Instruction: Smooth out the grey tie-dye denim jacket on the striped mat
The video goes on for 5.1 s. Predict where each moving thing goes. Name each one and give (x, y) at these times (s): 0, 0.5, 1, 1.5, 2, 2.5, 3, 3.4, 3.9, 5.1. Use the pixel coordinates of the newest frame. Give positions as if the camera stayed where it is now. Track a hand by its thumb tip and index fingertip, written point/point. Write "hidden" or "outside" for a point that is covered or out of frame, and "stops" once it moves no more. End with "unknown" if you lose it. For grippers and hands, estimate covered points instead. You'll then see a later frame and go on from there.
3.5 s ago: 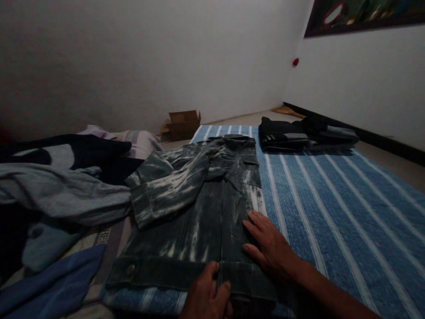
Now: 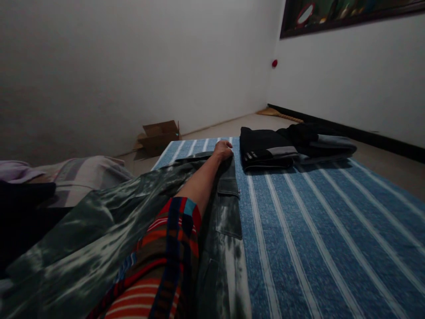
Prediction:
grey tie-dye denim jacket: (149, 222) (148, 225) (154, 260) (151, 283) (149, 287) (146, 302) (155, 285) (158, 278) (162, 274) (160, 273)
left hand: (232, 156)/(231, 149) (233, 159)/(236, 153) (242, 242)/(236, 214) (242, 291)/(230, 243) (235, 312)/(228, 257) outside/(220, 293) (225, 302)/(213, 253) (228, 300)/(213, 257) (228, 302)/(213, 260) (235, 280)/(220, 247)

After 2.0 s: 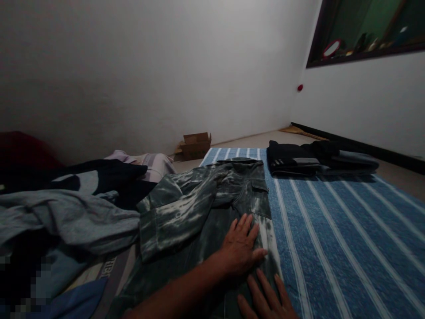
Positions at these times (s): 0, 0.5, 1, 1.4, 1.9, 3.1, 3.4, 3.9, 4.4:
left hand: (266, 254)/(259, 226) (260, 275)/(254, 243) (258, 250)/(248, 221) (260, 250)/(248, 226) (260, 250)/(247, 227) (265, 240)/(253, 218) (265, 241)/(254, 219) (265, 240)/(252, 221) (263, 235)/(253, 223)
right hand: (246, 312)/(240, 296) (253, 318)/(243, 303) (244, 212)/(239, 213) (242, 213)/(239, 206) (242, 209)/(239, 200) (240, 210)/(237, 213) (242, 211)/(239, 214) (240, 210)/(237, 212) (237, 208)/(235, 211)

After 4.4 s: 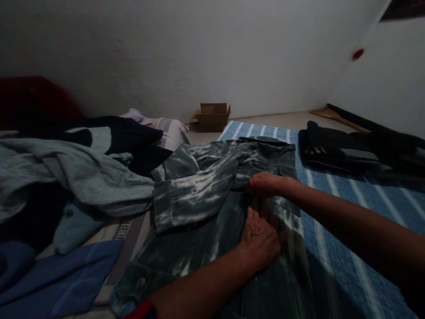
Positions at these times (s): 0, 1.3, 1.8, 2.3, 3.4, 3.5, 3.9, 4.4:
left hand: (287, 231)/(273, 213) (260, 215)/(266, 200) (262, 222)/(257, 194) (264, 223)/(258, 195) stops
right hand: (257, 193)/(254, 196) (256, 206)/(253, 191) (258, 214)/(258, 195) (257, 222)/(257, 199) (261, 219)/(260, 200) (261, 217)/(262, 198) (263, 215)/(266, 196) (249, 279)/(248, 243)

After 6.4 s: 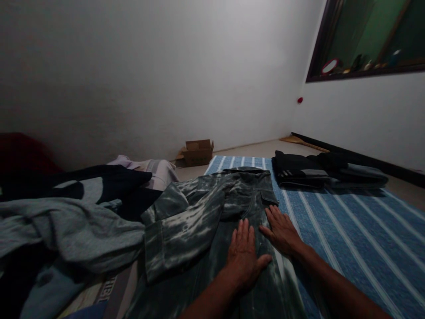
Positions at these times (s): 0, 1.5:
grey tie-dye denim jacket: (216, 241) (216, 223)
left hand: (269, 255)/(252, 227) (243, 218)/(240, 215)
right hand: (260, 226)/(265, 209) (275, 209)/(275, 209)

